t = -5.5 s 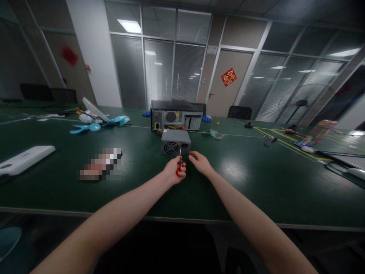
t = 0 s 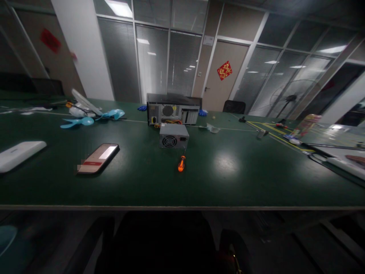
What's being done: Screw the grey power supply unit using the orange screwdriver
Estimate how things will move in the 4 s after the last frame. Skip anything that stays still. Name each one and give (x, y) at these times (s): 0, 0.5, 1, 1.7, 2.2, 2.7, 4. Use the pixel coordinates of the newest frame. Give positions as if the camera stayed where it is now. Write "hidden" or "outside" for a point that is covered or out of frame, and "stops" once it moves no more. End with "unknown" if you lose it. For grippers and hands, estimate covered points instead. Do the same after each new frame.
orange and black screwdriver: (182, 162) (182, 162) (182, 162) (196, 153) stops

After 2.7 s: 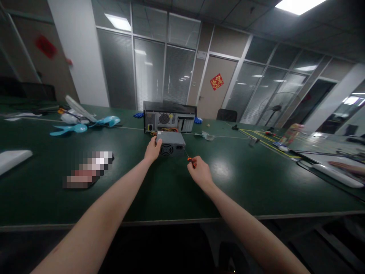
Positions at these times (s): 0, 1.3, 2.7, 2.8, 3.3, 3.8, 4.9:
orange and black screwdriver: (191, 161) (191, 159) (188, 166) stops

